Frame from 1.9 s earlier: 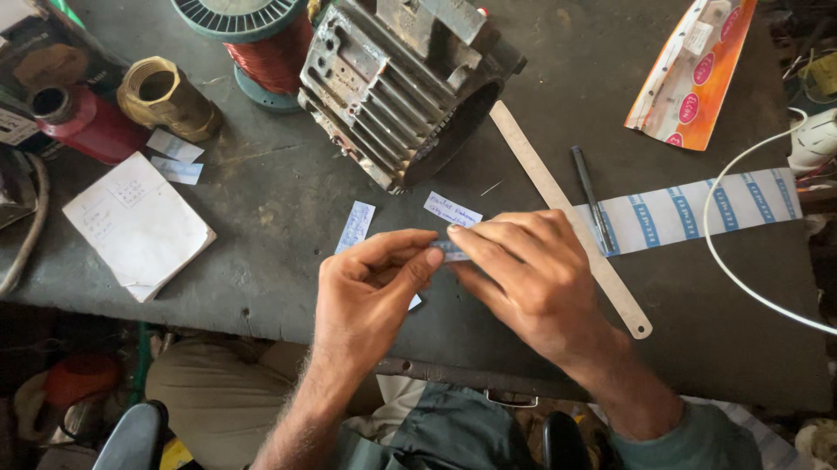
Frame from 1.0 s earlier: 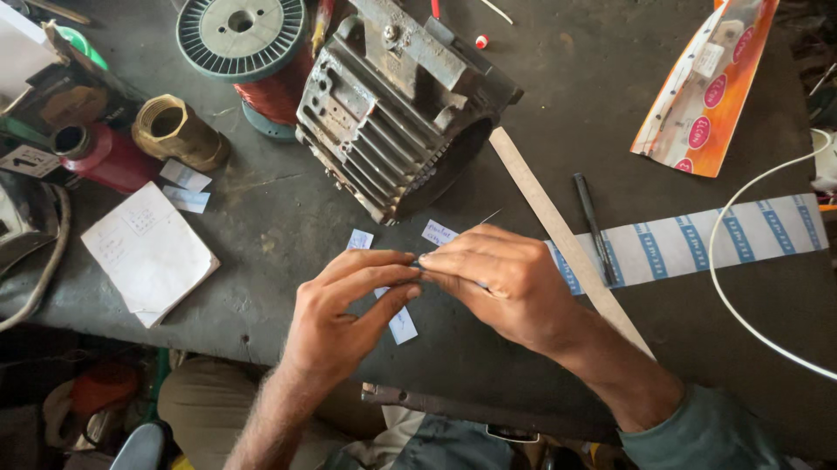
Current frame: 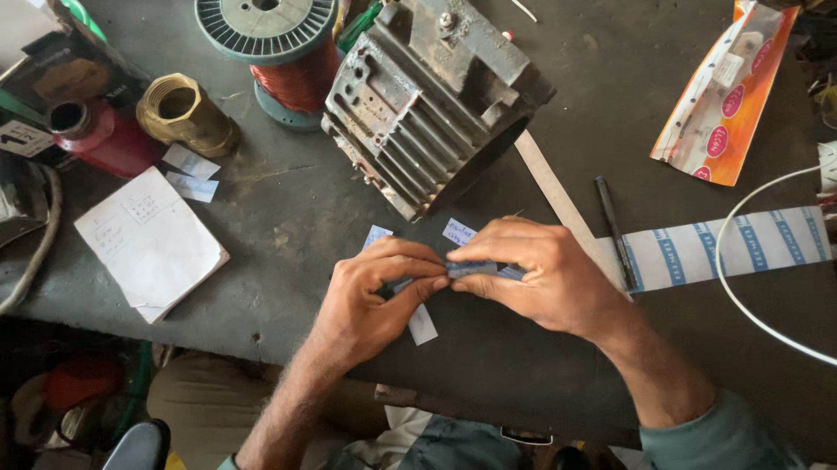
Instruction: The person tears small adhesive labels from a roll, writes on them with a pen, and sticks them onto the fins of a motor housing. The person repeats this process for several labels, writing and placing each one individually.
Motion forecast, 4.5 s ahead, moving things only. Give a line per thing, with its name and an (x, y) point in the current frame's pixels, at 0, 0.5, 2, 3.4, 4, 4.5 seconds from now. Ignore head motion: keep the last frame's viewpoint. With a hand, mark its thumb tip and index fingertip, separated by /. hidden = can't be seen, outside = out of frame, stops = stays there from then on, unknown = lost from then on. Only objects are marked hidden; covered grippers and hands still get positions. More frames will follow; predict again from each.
folded blue and white paper strip: (471, 269) (483, 175) (484, 197) hidden hidden hidden
left hand: (440, 283)/(440, 269) (441, 287)/(435, 274) (442, 300)/(437, 290) (438, 291)/(434, 280) stops
right hand: (459, 289)/(454, 260) (476, 187)/(483, 169) (461, 175)/(472, 177) (460, 191)/(467, 171) (459, 188)/(467, 174) (458, 182)/(464, 169)

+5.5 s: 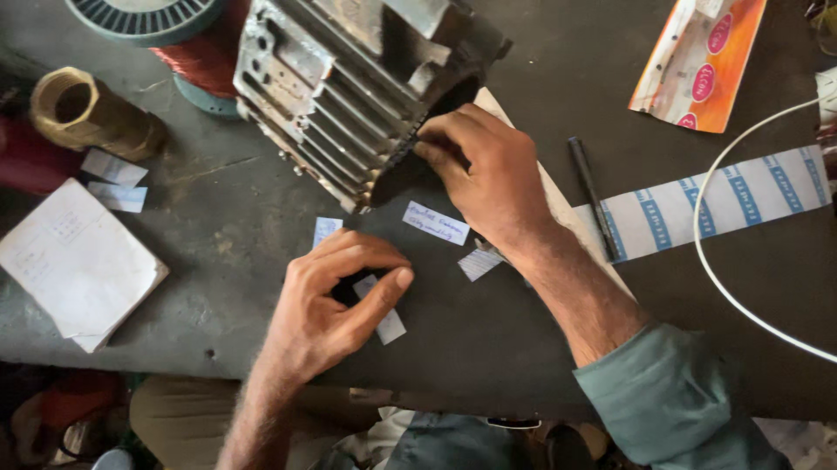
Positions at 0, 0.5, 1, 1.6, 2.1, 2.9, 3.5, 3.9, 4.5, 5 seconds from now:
left hand: (403, 278)/(399, 265) (404, 281)/(398, 269) (402, 278)/(398, 266) (401, 280)/(399, 268) (399, 282)/(396, 270) (401, 280)/(397, 268) (399, 285)/(395, 272) (395, 289)/(391, 278) (330, 273)/(327, 245) (326, 265)/(322, 238)
right hand: (417, 150)/(423, 135) (415, 151)/(420, 140) (417, 145)/(420, 133) (418, 145)/(418, 136) (411, 149)/(413, 138) (416, 145)/(419, 130) (438, 125)/(442, 119) (449, 109)/(458, 118) (372, 330)/(347, 251) (377, 309)/(365, 263)

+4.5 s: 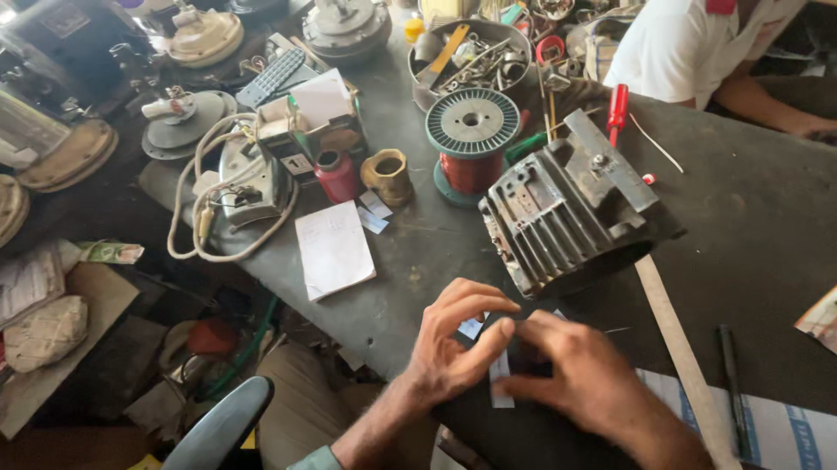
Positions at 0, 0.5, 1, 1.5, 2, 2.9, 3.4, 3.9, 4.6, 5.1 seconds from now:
white paper label with handwriting: (501, 379) (508, 378) (538, 318) (546, 324) (538, 328) (513, 307) (469, 302) (469, 302) (536, 360) (534, 388)
black pen with blue end: (734, 392) (734, 392) (734, 392) (734, 392) (734, 392) (662, 307) (505, 347) (488, 342) (578, 354) (579, 354)
left hand: (507, 327)/(512, 309) (501, 322)/(505, 303) (504, 326)/(510, 308) (505, 335)/(512, 328) (501, 334)/(507, 318) (497, 322)/(496, 309) (469, 358)/(473, 325) (469, 348)/(468, 330) (458, 349)/(466, 340) (511, 398)/(514, 370)
right hand: (498, 387)/(504, 323) (503, 376)/(506, 339) (557, 322)/(545, 304) (535, 330)/(529, 319) (523, 337)/(524, 322) (669, 329)/(659, 312) (517, 365)/(495, 333) (499, 366)/(494, 328) (538, 359)/(532, 349) (538, 366)/(548, 340)

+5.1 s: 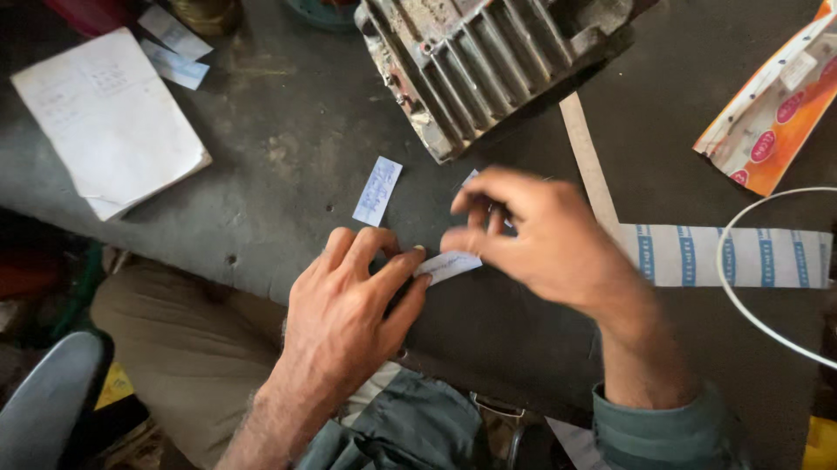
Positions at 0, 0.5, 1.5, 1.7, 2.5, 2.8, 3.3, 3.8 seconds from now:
black pen with blue end: (497, 215) (521, 190) (537, 323) (524, 337) (503, 329) (501, 325) (504, 331) (505, 331)
left hand: (422, 286)/(421, 253) (422, 294)/(438, 251) (423, 290)/(463, 245) (423, 286)/(464, 239) (416, 284)/(458, 234) (418, 279)/(455, 230) (423, 270)/(465, 229) (424, 273)/(466, 232)
right hand: (451, 242)/(459, 204) (546, 221)/(555, 177) (490, 310)/(500, 298) (483, 316)/(490, 303) (466, 312)/(469, 299) (463, 304)/(471, 292) (455, 299)/(465, 294) (453, 297)/(465, 294)

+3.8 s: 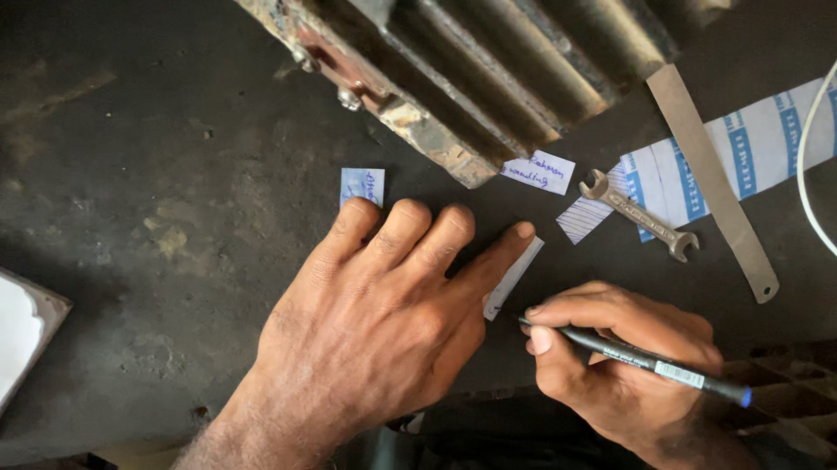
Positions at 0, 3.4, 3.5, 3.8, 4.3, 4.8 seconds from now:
white paper label with handwriting: (513, 278) (504, 282) (498, 285) (498, 266) (492, 270) (494, 260)
black pen with blue end: (634, 358) hidden (563, 251) (611, 323) stops
left hand: (478, 308)/(515, 227) (467, 312)/(507, 246) (475, 305)/(507, 240) (476, 296)/(498, 223) (478, 313)/(492, 230) (478, 302)/(490, 221)

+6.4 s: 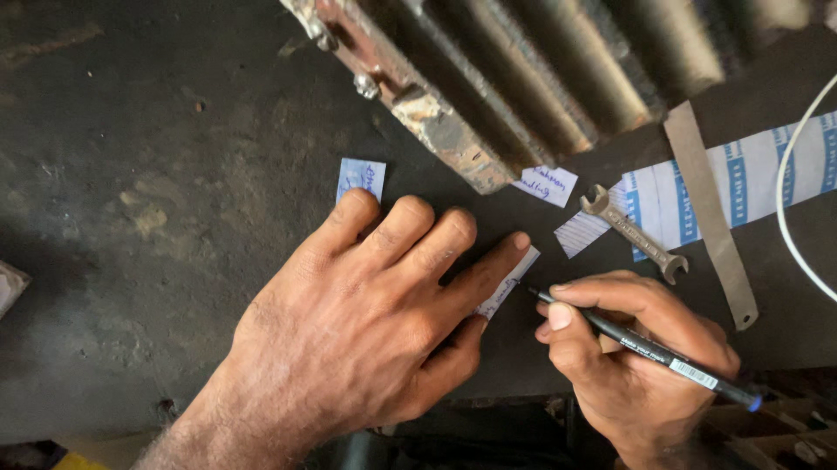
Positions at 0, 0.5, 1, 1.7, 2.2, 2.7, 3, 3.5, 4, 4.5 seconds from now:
black pen with blue end: (643, 346) (653, 344) (652, 336) (652, 330) (653, 327) (651, 319) (653, 320) (673, 333) (655, 462) outside
left hand: (483, 327)/(509, 237) (484, 332)/(511, 241) (483, 338)/(513, 246) (483, 341)/(514, 246) (484, 339)/(510, 247) (484, 339)/(510, 247) (484, 341)/(511, 249) (486, 342)/(529, 210) (428, 272)/(402, 191) (587, 424)/(540, 320)
right hand: (554, 299)/(571, 283) (563, 301)/(581, 286) (560, 300)/(576, 284) (561, 292)/(576, 278) (561, 290)/(577, 270) (562, 282)/(575, 267) (569, 276)/(580, 263) (600, 292)/(612, 274) (587, 419)/(626, 416) (526, 443)/(542, 382)

